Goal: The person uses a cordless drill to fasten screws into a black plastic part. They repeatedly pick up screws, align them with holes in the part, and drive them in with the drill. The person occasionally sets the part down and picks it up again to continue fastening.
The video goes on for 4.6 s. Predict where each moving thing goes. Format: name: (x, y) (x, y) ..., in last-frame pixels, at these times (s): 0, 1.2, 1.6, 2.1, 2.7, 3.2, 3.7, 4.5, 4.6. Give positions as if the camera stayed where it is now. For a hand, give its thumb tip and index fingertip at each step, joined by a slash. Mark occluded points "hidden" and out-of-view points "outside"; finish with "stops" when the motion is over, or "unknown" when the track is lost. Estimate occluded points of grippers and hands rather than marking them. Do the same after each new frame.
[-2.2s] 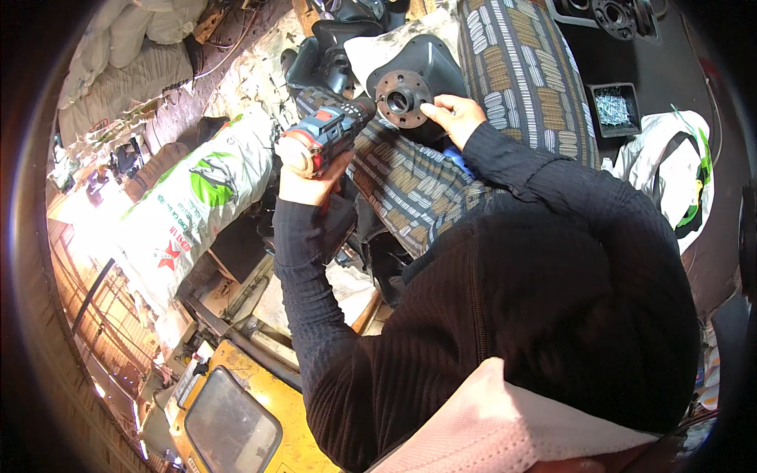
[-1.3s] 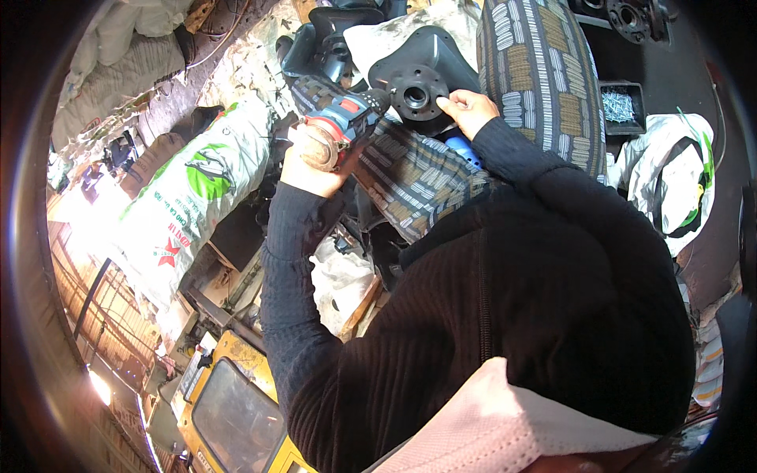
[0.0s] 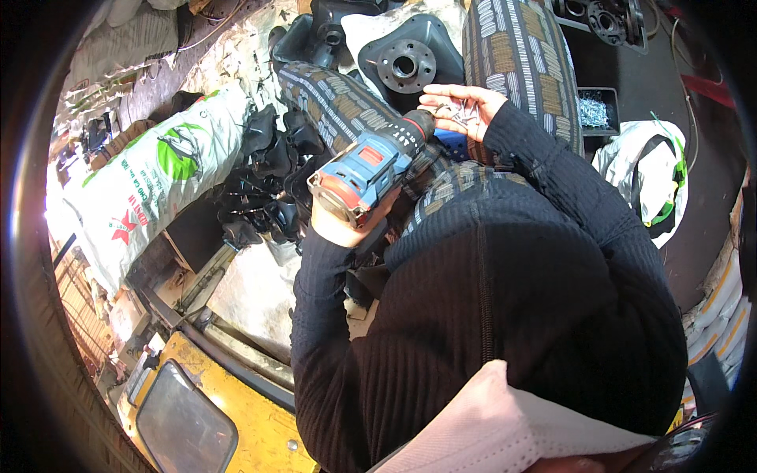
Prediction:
blue and red cordless drill: (369, 169) (355, 168) (359, 146) (380, 111) (382, 113) (376, 164) (389, 179) (385, 182) (379, 181)
handful of silver screws: (459, 112) (459, 115) (449, 116) hidden hidden (451, 119) (449, 117) stops
left hand: (392, 193)/(388, 168) (374, 184)/(373, 167) (380, 165)/(382, 143) (396, 133)/(384, 97) (386, 133)/(392, 106) (395, 184)/(394, 162) (406, 199)/(400, 174) (393, 206)/(377, 154) (391, 202)/(381, 159)
right hand: (452, 87)/(427, 91) (438, 95)/(428, 96) (432, 92)/(423, 98) (420, 93)/(418, 99) (420, 98)/(414, 103) (441, 99)/(426, 94) (436, 98)/(420, 92) (426, 105)/(416, 98) (425, 105)/(415, 97)

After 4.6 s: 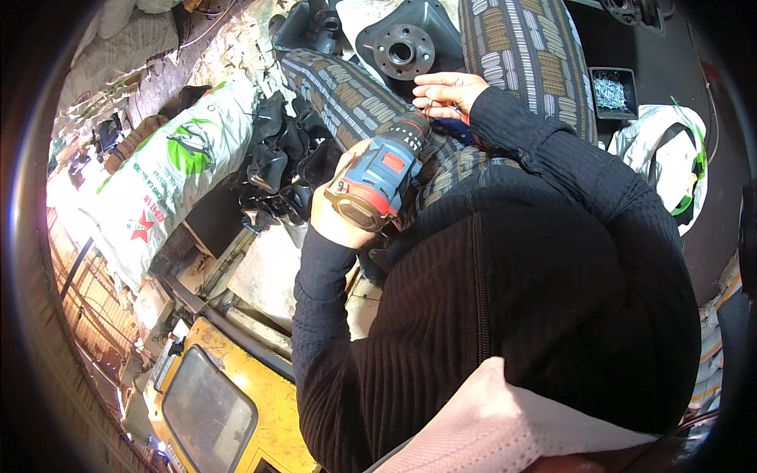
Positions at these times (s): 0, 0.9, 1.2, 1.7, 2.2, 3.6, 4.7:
blue and red cordless drill: (378, 175) (348, 123) (355, 127) (359, 120) (374, 170) (368, 164) (313, 149)
handful of silver screws: (450, 106) hidden hidden hidden (453, 102) (449, 100) (454, 73)
left hand: (392, 195)/(379, 153) (357, 146)/(357, 118) (355, 140)/(363, 112) (368, 142)/(366, 111) (395, 190)/(396, 165) (388, 184)/(389, 161) (347, 160)/(339, 141)
right hand: (428, 90)/(418, 82) (435, 73)/(427, 82) (429, 72)/(424, 85) (434, 70)/(426, 80) (450, 73)/(425, 77) (442, 71)/(415, 79) (440, 50)/(412, 42)

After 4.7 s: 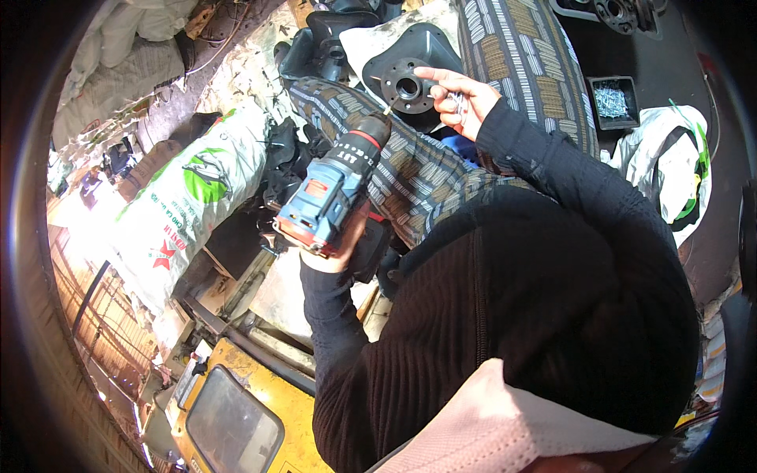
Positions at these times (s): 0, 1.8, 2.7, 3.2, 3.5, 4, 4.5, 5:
blue and red cordless drill: (331, 189) (382, 188) (350, 123) (370, 132) (378, 115) (433, 195) (417, 205) (417, 205)
black plastic housing with flange: (413, 73) (413, 73) (412, 81) (415, 82) (415, 74) outside outside outside
handful of silver screws: (459, 105) (451, 122) hidden hidden hidden hidden hidden hidden
left hand: (364, 198)/(355, 181) (396, 197)/(384, 171) (372, 138)/(368, 110) (371, 140)/(373, 107) (375, 137)/(368, 111) (435, 220)/(412, 174) (347, 172)/(337, 165) (338, 141)/(328, 144)
right hand: (445, 83)/(417, 76) (427, 94)/(421, 105) (430, 97)/(434, 97) (429, 98)/(427, 97) (430, 96)/(432, 94) outside outside outside

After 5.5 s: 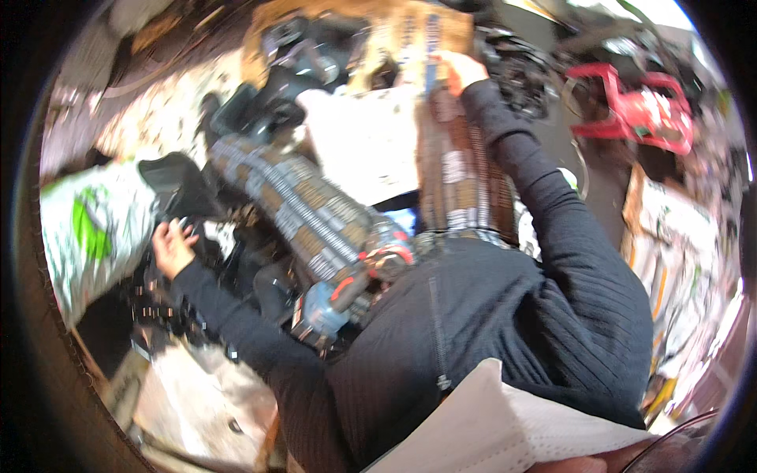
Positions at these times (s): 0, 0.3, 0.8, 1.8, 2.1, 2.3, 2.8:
blue and red cordless drill: (355, 280) (355, 280) (355, 280) (366, 269) (359, 270) (361, 265) (349, 236)
black plastic housing: (183, 189) (364, 116) (374, 143) (366, 150) stops
black flange ring with holes: hidden hidden (514, 102) (370, 143) stops
left hand: (179, 220)/(170, 219) (335, 139)/(330, 129) (362, 160)/(359, 147) (379, 277)/(365, 231) (371, 282)/(353, 237) (370, 282)/(349, 239) (381, 259)/(366, 238)
right hand: (437, 63)/(432, 56) (516, 98)/(518, 94) (529, 92)/(543, 93) (390, 164)/(377, 144) (395, 160)/(373, 145) (400, 150)/(372, 140) (419, 137)/(391, 132)

